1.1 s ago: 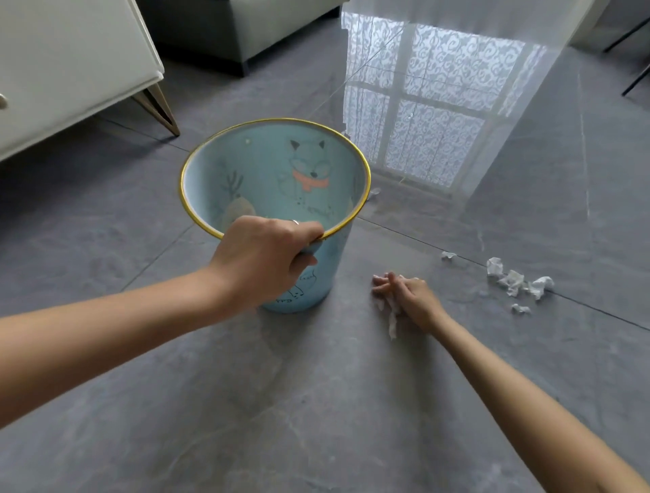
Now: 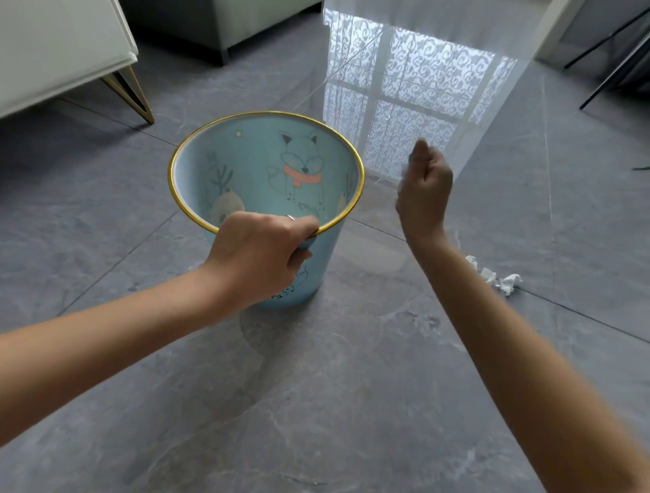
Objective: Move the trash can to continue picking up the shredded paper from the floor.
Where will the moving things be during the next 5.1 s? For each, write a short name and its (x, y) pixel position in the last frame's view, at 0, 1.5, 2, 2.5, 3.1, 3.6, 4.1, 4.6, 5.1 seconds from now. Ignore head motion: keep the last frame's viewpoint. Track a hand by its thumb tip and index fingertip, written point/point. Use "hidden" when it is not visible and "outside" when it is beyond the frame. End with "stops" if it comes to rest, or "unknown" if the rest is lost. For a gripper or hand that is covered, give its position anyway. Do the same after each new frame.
blue trash can with gold rim: (270, 203) (316, 198) (314, 198) (310, 197) (312, 201) (289, 208) (136, 160) (148, 135) (153, 136)
bunch of crumpled white paper scraps: (495, 278) (432, 249) (448, 210) (361, 141) hidden hidden hidden hidden hidden
left hand: (299, 251)/(291, 246) (342, 255)/(337, 247) (336, 249)/(330, 243) (331, 258)/(332, 241) (331, 254)/(330, 243) (308, 251)/(300, 240) (173, 226)/(159, 207) (186, 188)/(174, 171) (193, 175)/(181, 161)
right hand: (417, 139)/(410, 170) (414, 252)/(437, 238) (449, 208)/(440, 221) (351, 114)/(350, 149) (448, 283)/(472, 282) (457, 202)/(457, 206) (200, 117)/(195, 119) (262, 119)/(269, 121) (309, 201)/(341, 176)

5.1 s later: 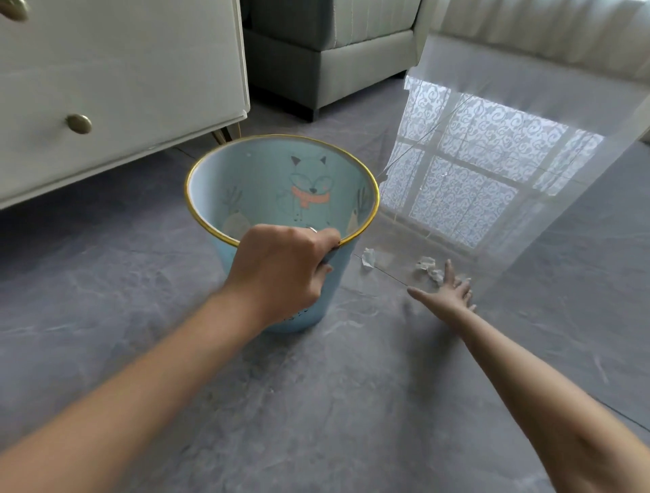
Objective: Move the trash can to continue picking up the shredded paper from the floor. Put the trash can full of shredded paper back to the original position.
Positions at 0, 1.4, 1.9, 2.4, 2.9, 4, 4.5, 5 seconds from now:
blue trash can with gold rim: (284, 224) (292, 226) (285, 214) (293, 198) (293, 184) hidden hidden hidden
white paper scrap: (368, 258) (399, 156) hidden hidden hidden hidden hidden hidden
crumpled white paper scrap: (430, 268) (430, 268) (430, 268) (430, 268) (437, 223) hidden hidden hidden
left hand: (317, 272)/(311, 258) (309, 282)/(309, 265) (309, 265)/(302, 259) (303, 266)/(298, 255) (295, 272)/(295, 259) unknown
right hand: (408, 288)/(447, 263) (404, 166)/(411, 146) (346, 190)/(350, 139) (407, 296)/(419, 275) (450, 235)/(444, 220) unknown

